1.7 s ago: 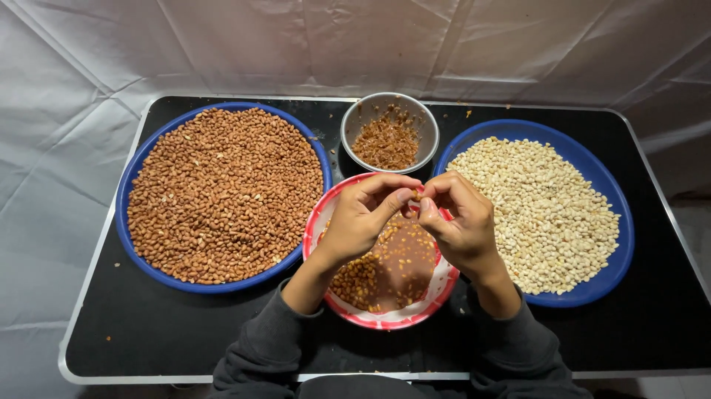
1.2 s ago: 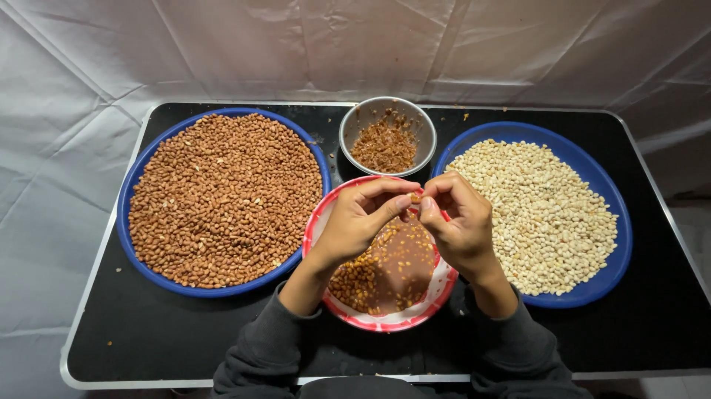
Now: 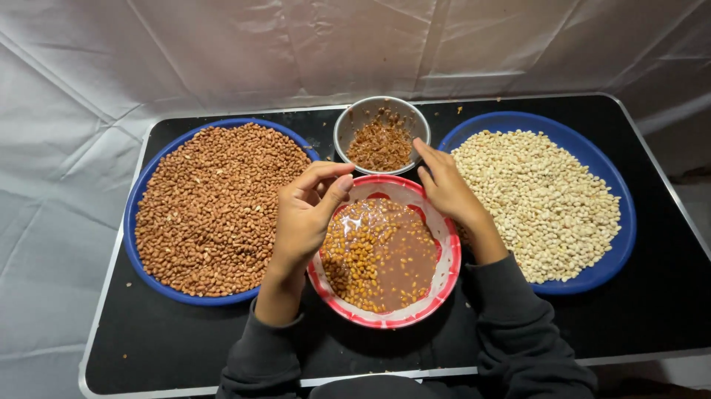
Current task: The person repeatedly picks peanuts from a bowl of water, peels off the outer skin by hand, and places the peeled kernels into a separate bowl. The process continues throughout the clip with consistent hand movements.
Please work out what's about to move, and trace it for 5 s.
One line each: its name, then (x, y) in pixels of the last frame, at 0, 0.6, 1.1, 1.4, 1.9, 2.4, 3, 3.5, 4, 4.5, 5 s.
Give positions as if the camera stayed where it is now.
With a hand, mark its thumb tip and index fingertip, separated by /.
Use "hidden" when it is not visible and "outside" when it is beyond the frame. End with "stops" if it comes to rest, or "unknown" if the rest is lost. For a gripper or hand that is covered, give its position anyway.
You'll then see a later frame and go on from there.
peanut: (351, 175) (383, 193) hidden hidden hidden hidden hidden hidden hidden hidden hidden
peanut: hidden hidden hidden hidden hidden (422, 191) (397, 187) (406, 191) (409, 202) (407, 215) (408, 213)
left hand: (350, 180)/(352, 165) (387, 193)/(386, 173) (378, 207)/(378, 195) (386, 245)/(385, 233) (388, 230)/(393, 223) (395, 196)/(404, 179) (396, 187)/(394, 157) (406, 197)/(410, 187) (405, 202)/(405, 195) (408, 211)/(401, 214) (408, 211)/(406, 210)
right hand: (422, 172)/(414, 143) (385, 205)/(381, 191) (507, 180)/(535, 162) (442, 192)/(437, 183) (400, 227)/(398, 220) (421, 199)/(413, 186) (399, 194)/(396, 179) (410, 196)/(408, 184) (413, 209)/(412, 201) (414, 225)/(414, 210) (413, 219)/(411, 210)

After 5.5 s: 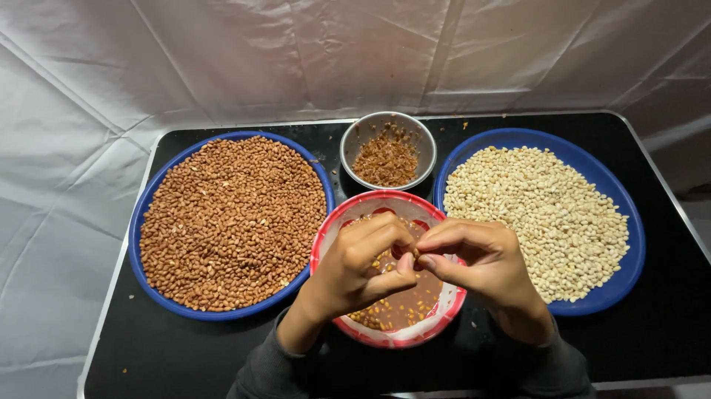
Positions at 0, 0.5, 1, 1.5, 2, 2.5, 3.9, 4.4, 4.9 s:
peanut: (416, 253) (410, 241) (416, 232) (412, 235) (410, 231) (425, 226) hidden hidden hidden
peanut: hidden hidden hidden hidden hidden hidden hidden (394, 231) (424, 244)
left hand: (418, 254)/(409, 257) (409, 242)/(404, 247) (415, 238)/(421, 228) (406, 234)/(407, 235) (407, 225)/(406, 236) (399, 225)/(397, 239) (386, 220)/(390, 209) (389, 219)/(394, 209) (423, 253)/(425, 235)
right hand: (420, 262)/(419, 250) (419, 252)/(419, 237) (426, 241)/(425, 228) (419, 250)/(417, 233) (413, 243)/(412, 226) (431, 227)/(430, 219) (400, 239)/(390, 229) (399, 239)/(394, 229) (426, 251)/(434, 241)

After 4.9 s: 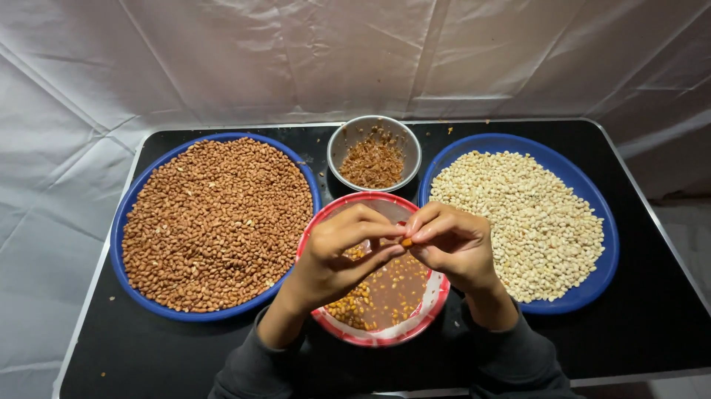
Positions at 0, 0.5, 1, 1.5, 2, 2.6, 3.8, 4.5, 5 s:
peanut: (407, 242) (407, 233) (404, 223) (410, 228) (415, 236) (408, 227) (421, 235) (412, 228) (412, 224)
left hand: (405, 249)/(407, 232) (401, 237)/(407, 233) (398, 225)/(407, 220) (396, 229)/(411, 226) (411, 242)/(418, 230) (405, 230)/(415, 213) (409, 238)/(422, 233) (408, 229)/(415, 214) (406, 221)/(416, 209)
right hand: (409, 249)/(416, 239) (402, 237)/(404, 232) (403, 229)/(402, 221) (406, 228)/(404, 228) (423, 233)/(419, 240) (412, 230)/(411, 225) (417, 229)/(418, 235) (416, 230)/(419, 235) (423, 220)/(425, 225)

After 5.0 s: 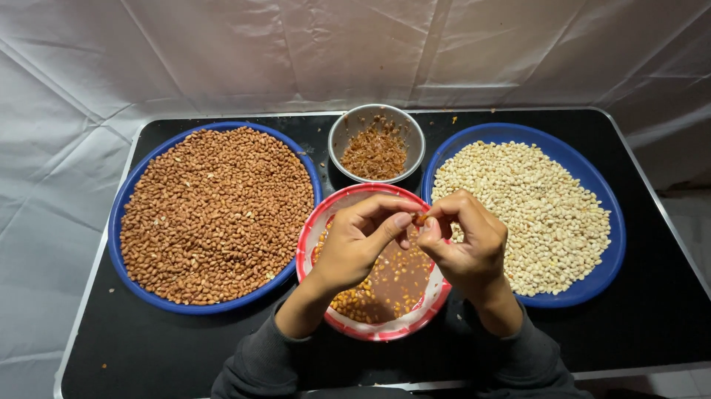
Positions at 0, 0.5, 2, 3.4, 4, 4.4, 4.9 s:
peanut: (416, 217) (409, 206) (416, 216) (406, 210) (392, 195) (376, 180) (356, 175)
left hand: (410, 214)/(420, 201) (411, 211)/(415, 199) (417, 219)/(420, 203) (400, 206)/(406, 198) (384, 192)/(392, 191) (377, 185)/(378, 166) (353, 180)/(355, 165)
right hand: (427, 213)/(429, 219) (433, 206)/(414, 201) (419, 212)/(423, 218) (421, 213)/(413, 212) (449, 196)/(442, 191) (467, 184)/(464, 181) (420, 184)/(390, 142)

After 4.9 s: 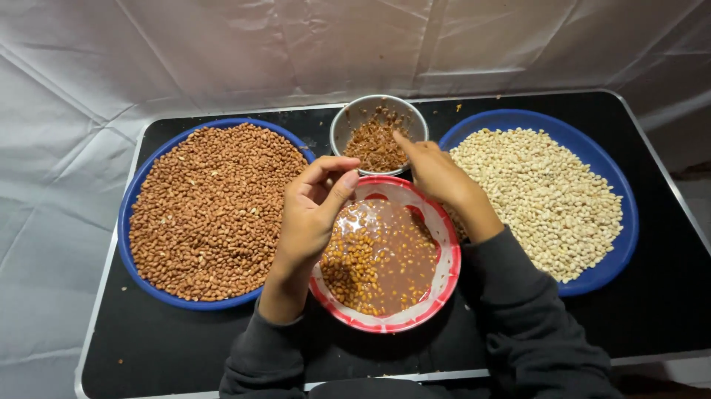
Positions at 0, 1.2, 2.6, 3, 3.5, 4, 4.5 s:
handful of soaked peanuts: hidden hidden hidden hidden hidden (371, 256) (384, 226)
left hand: (355, 175)/(357, 159) (364, 191)/(356, 159) (356, 187)/(355, 185) (356, 191)/(356, 186) (361, 196)/(364, 189) (366, 198)/(368, 192) (367, 239)/(365, 224)
right hand: (425, 176)/(394, 135) (397, 157)/(398, 148) (493, 191)/(498, 177) (401, 235)/(390, 216) (356, 262)/(349, 233) (373, 276)/(358, 255) (369, 249)/(357, 227)

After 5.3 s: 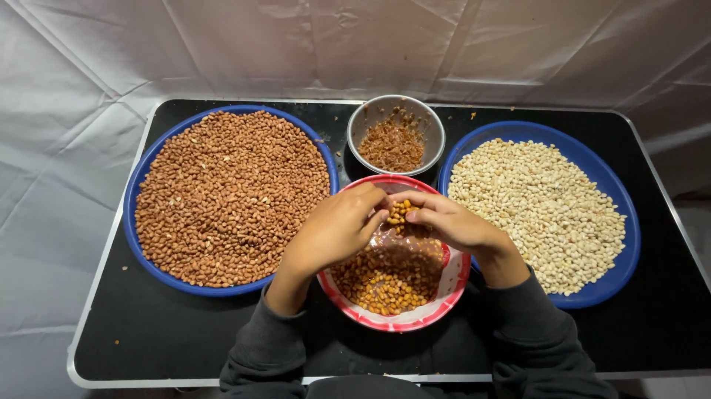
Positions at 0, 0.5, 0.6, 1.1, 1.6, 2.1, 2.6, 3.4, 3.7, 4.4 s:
peanut: hidden hidden hidden hidden hidden (395, 190) (410, 204) (416, 204) (416, 202) (425, 204)
left hand: (385, 217)/(382, 213) (399, 212)/(398, 206) (399, 210)/(396, 206) (403, 197)/(403, 199) (408, 201)/(403, 196) (398, 199)/(395, 188) (410, 215)/(409, 200) (416, 213)/(416, 196) (419, 212)/(420, 197) (429, 211)/(425, 202)
right hand: (408, 213)/(386, 200) (402, 209)/(379, 200) (397, 207)/(379, 195) (400, 204)/(391, 181) (402, 198)/(398, 177) (410, 203)/(417, 210) (419, 212)/(415, 199) (417, 213)/(418, 198) (416, 210)/(421, 197) (422, 213)/(437, 211)

